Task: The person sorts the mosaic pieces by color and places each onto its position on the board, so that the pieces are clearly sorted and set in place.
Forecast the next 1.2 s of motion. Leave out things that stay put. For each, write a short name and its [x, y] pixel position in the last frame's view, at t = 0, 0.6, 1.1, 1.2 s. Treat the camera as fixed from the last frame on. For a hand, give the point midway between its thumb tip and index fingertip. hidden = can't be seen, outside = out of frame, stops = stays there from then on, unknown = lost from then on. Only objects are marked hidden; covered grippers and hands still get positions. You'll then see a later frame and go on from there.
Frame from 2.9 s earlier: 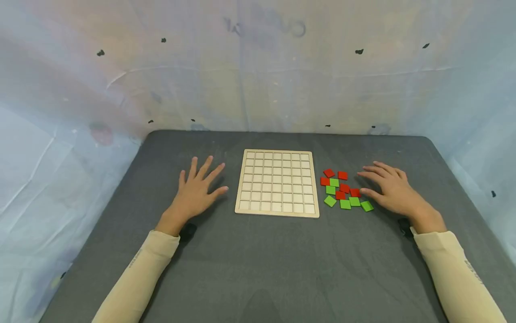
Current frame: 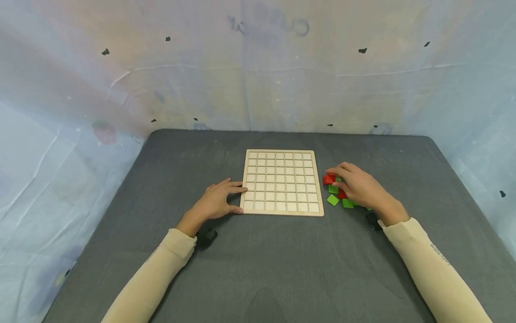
red square mosaic tile: [331, 179] [309, 174] [289, 167] [286, 166]
right hand: [327, 180] [305, 176] [285, 170] [282, 169]

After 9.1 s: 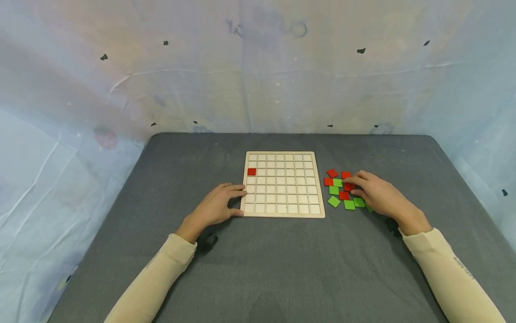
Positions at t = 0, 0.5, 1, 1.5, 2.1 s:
red square mosaic tile: [349, 187] [343, 184] [329, 178] [317, 174] [301, 168]
right hand: [346, 189] [339, 187] [326, 180] [313, 177] [298, 170]

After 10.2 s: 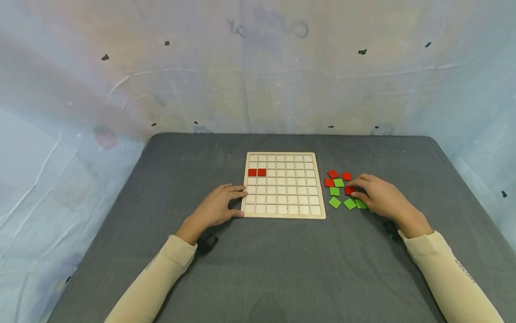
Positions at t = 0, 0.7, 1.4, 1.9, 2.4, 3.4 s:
red square mosaic tile: [349, 190] [349, 188] [335, 181] [319, 172] [299, 168] [275, 166]
right hand: [347, 193] [345, 190] [332, 183] [315, 174] [296, 170] [271, 168]

